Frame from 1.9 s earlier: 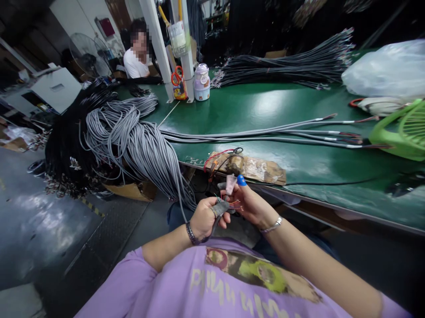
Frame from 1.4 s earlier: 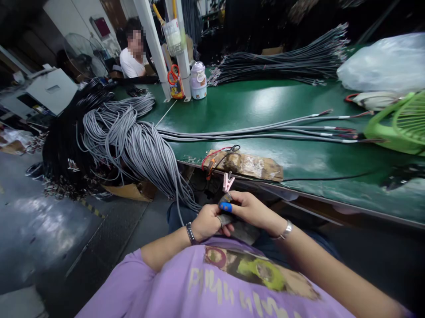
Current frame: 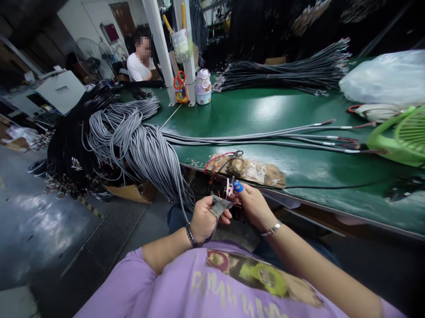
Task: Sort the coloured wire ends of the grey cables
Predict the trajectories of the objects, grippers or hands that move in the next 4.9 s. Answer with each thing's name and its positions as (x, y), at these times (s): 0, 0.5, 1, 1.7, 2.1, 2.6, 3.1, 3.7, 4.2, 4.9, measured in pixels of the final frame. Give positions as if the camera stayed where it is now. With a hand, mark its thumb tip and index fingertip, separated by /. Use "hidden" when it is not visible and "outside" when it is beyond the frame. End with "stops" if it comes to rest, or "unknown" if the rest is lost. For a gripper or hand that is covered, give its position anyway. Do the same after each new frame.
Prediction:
grey cable with coloured wire ends: (218, 216) (220, 216) (219, 220) (221, 220) (219, 221) (219, 221) (217, 223) (218, 229) (218, 224) (216, 225)
left hand: (228, 201)/(226, 207) (229, 202)/(227, 208) (227, 202)/(226, 209) (228, 200)/(229, 206) (228, 205)/(225, 211) (232, 204)/(232, 209) (231, 208)/(228, 216) (238, 218)/(231, 224) (231, 209)/(228, 216) (228, 212)/(226, 217)
right hand: (234, 182)/(231, 193) (236, 176)/(228, 187) (233, 178)/(226, 187) (236, 177)/(226, 187) (234, 181)/(228, 186) (232, 176)/(227, 184) (239, 188)/(233, 203) (225, 208)/(230, 211) (230, 209)/(231, 211) (225, 206)/(228, 208)

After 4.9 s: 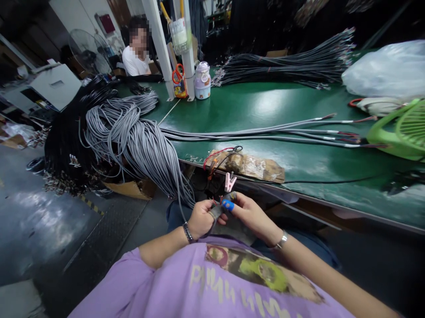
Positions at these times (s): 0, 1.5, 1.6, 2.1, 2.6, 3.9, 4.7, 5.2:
left hand: (227, 207)/(225, 212) (229, 210)/(226, 217) (225, 206)/(224, 214) (224, 205)/(223, 212) (224, 205)/(223, 214) (226, 200)/(226, 208) stops
right hand: (223, 201)/(226, 204) (221, 203)/(226, 206) (223, 202)/(228, 206) (222, 202)/(221, 201) (221, 200)/(224, 205) (239, 179)/(230, 191) (234, 172)/(225, 181) (233, 174)/(226, 181)

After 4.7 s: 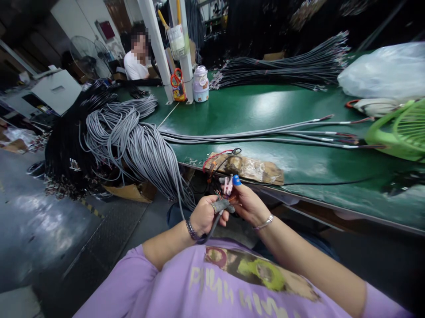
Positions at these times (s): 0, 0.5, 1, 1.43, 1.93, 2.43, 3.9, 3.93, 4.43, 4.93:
left hand: (231, 201)/(230, 208) (229, 203)/(229, 212) (229, 200)/(230, 207) (227, 204)/(226, 211) (232, 211)/(230, 218) (228, 206)/(228, 214) (231, 201)/(231, 208) (231, 201)/(230, 208) (231, 202)/(230, 210) (229, 199)/(232, 208)

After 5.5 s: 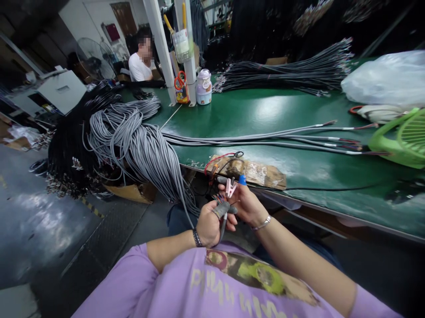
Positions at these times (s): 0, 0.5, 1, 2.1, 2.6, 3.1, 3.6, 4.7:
left hand: (229, 201)/(233, 210) (230, 202)/(233, 211) (229, 203)/(231, 212) (228, 210)/(228, 216) (228, 213)/(228, 219) (229, 201)/(234, 207) (231, 204)/(234, 211) (224, 208)/(221, 211)
right hand: (235, 177)/(225, 185) (236, 177)/(224, 187) (239, 179)/(225, 186) (233, 210)/(231, 209) (235, 197)/(235, 201) (238, 180)/(230, 192) (241, 179)/(227, 189) (233, 181)/(228, 185)

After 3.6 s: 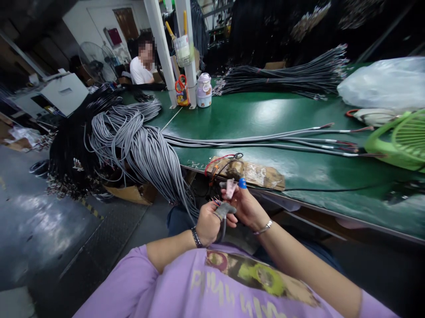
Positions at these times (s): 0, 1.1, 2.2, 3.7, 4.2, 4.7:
grey cable with coloured wire ends: (224, 222) (222, 215) (210, 219) hidden hidden hidden
left hand: (231, 204)/(234, 211) (224, 209)/(221, 211) (217, 198)/(219, 204) (222, 214)/(220, 208) (220, 214)/(221, 212) (211, 190)/(211, 194)
right hand: (240, 180)/(227, 190) (233, 182)/(228, 186) (244, 194)/(236, 200) unknown

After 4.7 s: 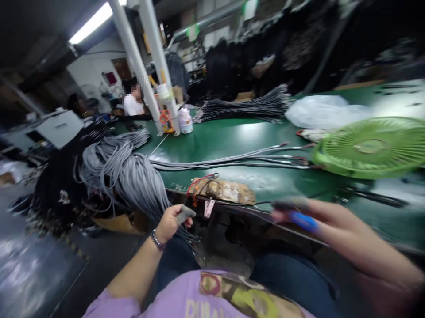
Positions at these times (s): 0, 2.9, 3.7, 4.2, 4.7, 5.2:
bunch of grey cables: (232, 162) hidden (192, 256) (192, 246) (198, 243) (205, 246)

